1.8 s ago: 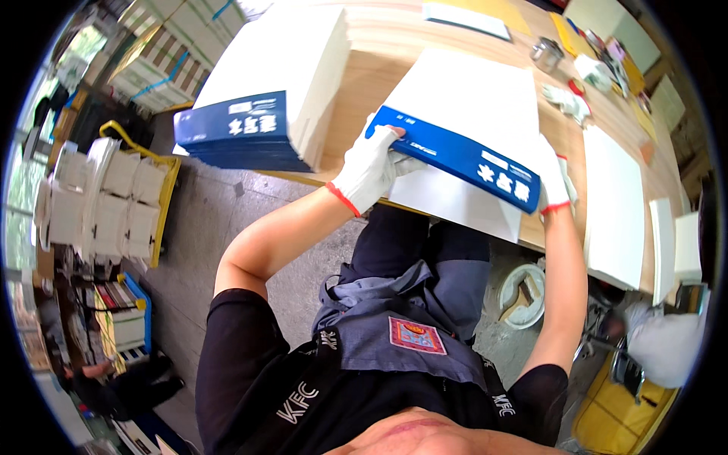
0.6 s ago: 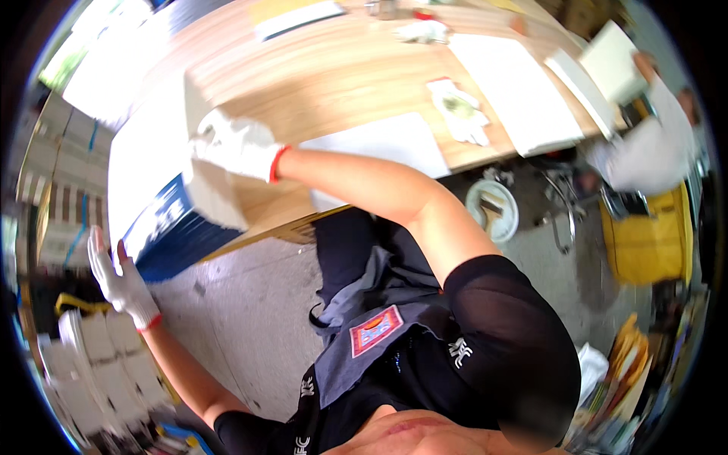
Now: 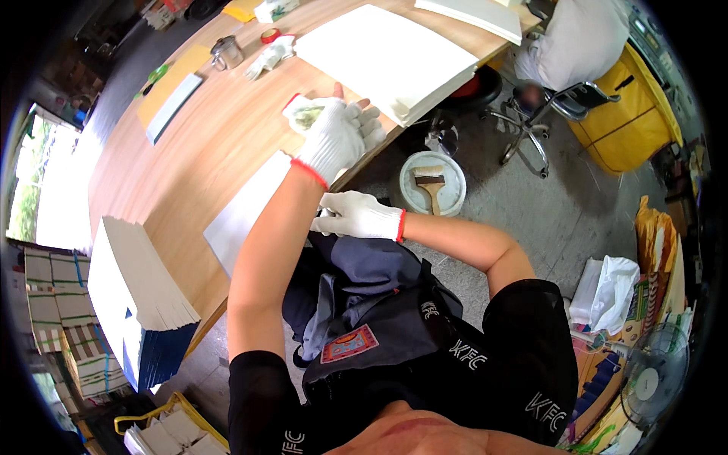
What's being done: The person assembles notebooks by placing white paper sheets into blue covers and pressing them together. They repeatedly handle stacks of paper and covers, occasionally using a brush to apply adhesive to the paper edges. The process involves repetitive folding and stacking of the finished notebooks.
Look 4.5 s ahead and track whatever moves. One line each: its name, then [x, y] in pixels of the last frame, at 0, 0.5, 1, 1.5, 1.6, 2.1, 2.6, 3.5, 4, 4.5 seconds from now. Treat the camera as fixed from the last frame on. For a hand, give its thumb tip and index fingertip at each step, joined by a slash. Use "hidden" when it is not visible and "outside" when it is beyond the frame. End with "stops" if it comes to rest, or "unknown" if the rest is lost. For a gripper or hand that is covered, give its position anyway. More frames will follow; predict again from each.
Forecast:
block of white paper: [384, 57] [384, 57] [376, 44] [232, 171] [235, 175] [234, 181] [232, 180] [228, 185] [227, 183] [218, 171]
blue cover strip with white back: [245, 216] [245, 216] [245, 216] [245, 216] [245, 216] [256, 234] [256, 234] [253, 236] [257, 235] [253, 231]
left hand: [332, 84]/[365, 104] [357, 81]/[375, 96] [323, 67]/[333, 69] [193, 220]/[196, 214] [202, 228]/[204, 221] [245, 267]/[215, 254] [246, 269]/[217, 255] [247, 268]/[217, 253] [246, 268]/[215, 253] [260, 271]/[238, 232]
right hand: [314, 226]/[322, 222] [340, 224]/[339, 225] [406, 102]/[392, 110] [286, 136]/[294, 145] [283, 149]/[294, 154] [312, 183]/[305, 151] [313, 190]/[304, 157] [315, 187]/[305, 157] stops

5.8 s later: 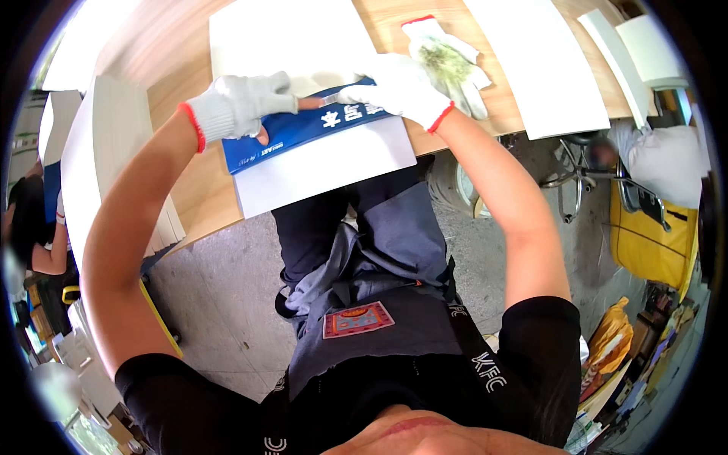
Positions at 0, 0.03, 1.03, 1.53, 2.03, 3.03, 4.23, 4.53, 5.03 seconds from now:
block of white paper: [290, 51] [290, 51] [290, 51] [290, 51] [290, 51] [290, 51] [206, 68] [63, 186] [93, 180]
blue cover strip with white back: [305, 125] [306, 126] [319, 123] [307, 125] [317, 117] [311, 118] [229, 145] [95, 236] [115, 224]
stained white glove rag: [446, 64] [446, 64] [257, 142] [388, 82] [277, 134] [469, 54] [458, 62] stops
left hand: [261, 138]/[312, 97] [261, 137]/[321, 103] [295, 116]/[344, 98] [272, 134]/[323, 101] [308, 113]/[329, 90] [297, 173]/[303, 146] [144, 193]/[145, 168] [61, 285]/[63, 266] [91, 257]/[88, 250]
right hand: [345, 96]/[361, 83] [345, 96]/[359, 84] [257, 168]/[248, 161] [383, 119]/[377, 116] [243, 171]/[246, 163] [452, 63]/[445, 54] [337, 18]/[317, 17] [106, 103]/[106, 91] [115, 147]/[137, 126]

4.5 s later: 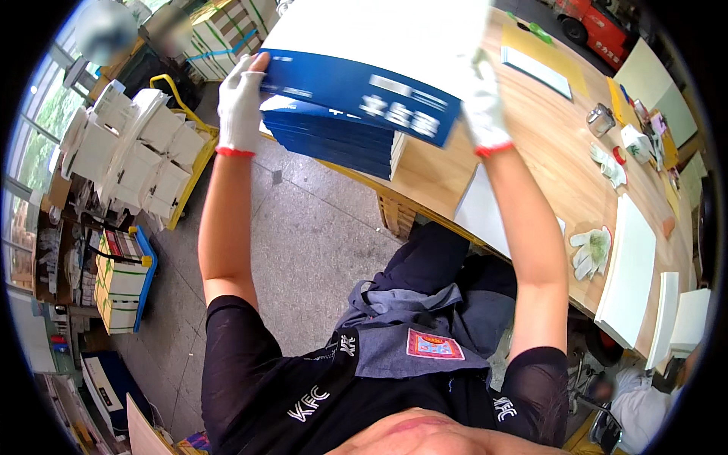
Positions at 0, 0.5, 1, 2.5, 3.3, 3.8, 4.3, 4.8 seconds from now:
block of white paper: [375, 40] [356, 64] [377, 58] stops
block of white paper: [628, 271] [628, 271] [628, 271] [616, 236] [524, 180] stops
blue cover strip with white back: [358, 93] [340, 106] [344, 95] stops
blue cover strip with white back: [483, 214] [483, 214] [483, 214] [483, 214] [499, 239] [494, 235] stops
left hand: [263, 60]/[265, 59] [273, 89]/[268, 83] [270, 71]/[253, 51] [598, 189]/[593, 191] [449, 199]/[451, 160] [449, 210]/[453, 172] stops
right hand: [468, 68]/[460, 56] [409, 79]/[425, 89] [438, 93]/[453, 81] [637, 294]/[628, 285] [549, 242]/[566, 230] [535, 252]/[556, 238] stops

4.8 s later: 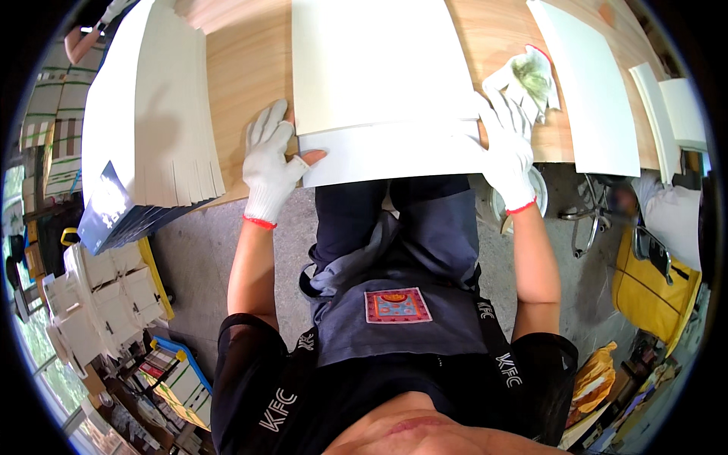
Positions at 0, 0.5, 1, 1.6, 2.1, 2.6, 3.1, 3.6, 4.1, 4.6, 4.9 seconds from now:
block of white paper: [379, 59] [383, 60] [399, 38] stops
blue cover strip with white back: [389, 152] [391, 153] [408, 150] [385, 103] [387, 104] [394, 106] [377, 106] [385, 107] [374, 99] [400, 103] [386, 104]
stained white glove rag: [528, 82] [528, 82] [528, 82] [528, 82] [528, 82] [528, 82] [445, 84] [313, 108] [375, 104] [331, 107] [474, 92]
left hand: [322, 155]/[295, 117] [320, 155]/[294, 114] [344, 176]/[353, 116] [333, 106]/[323, 86] [333, 103]/[319, 84] [337, 110]/[410, 97] [338, 105]/[406, 93] [365, 96]/[413, 98] [404, 100]/[378, 67] [346, 97]/[384, 78] [329, 107]/[412, 92]
right hand: [461, 133]/[480, 96] [464, 132]/[480, 97] [458, 132]/[479, 96] [422, 90]/[441, 78] [419, 85]/[440, 79] [427, 79]/[435, 63] [464, 118]/[458, 104] [301, 139]/[296, 132] [354, 133]/[365, 117] [323, 140]/[328, 134] [472, 125]/[470, 114]

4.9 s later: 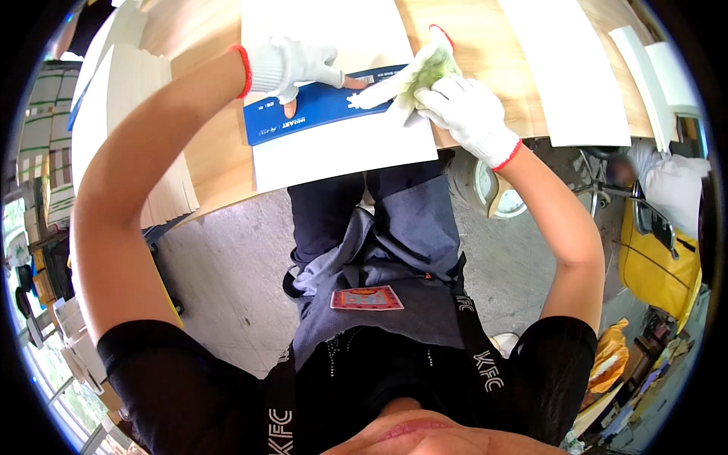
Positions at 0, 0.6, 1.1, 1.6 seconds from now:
block of white paper: [330, 28] [330, 28] [333, 15] [248, 66]
blue cover strip with white back: [330, 102] [330, 99] [335, 75] [303, 107]
stained white glove rag: [423, 75] [489, 51] stops
left hand: [285, 112]/[365, 85] [274, 146]/[279, 130] [259, 91]/[264, 87] [217, 134]/[217, 119]
right hand: [429, 110]/[425, 99] [402, 104]/[383, 86] [420, 35]/[411, 23] [383, 13]/[360, 11]

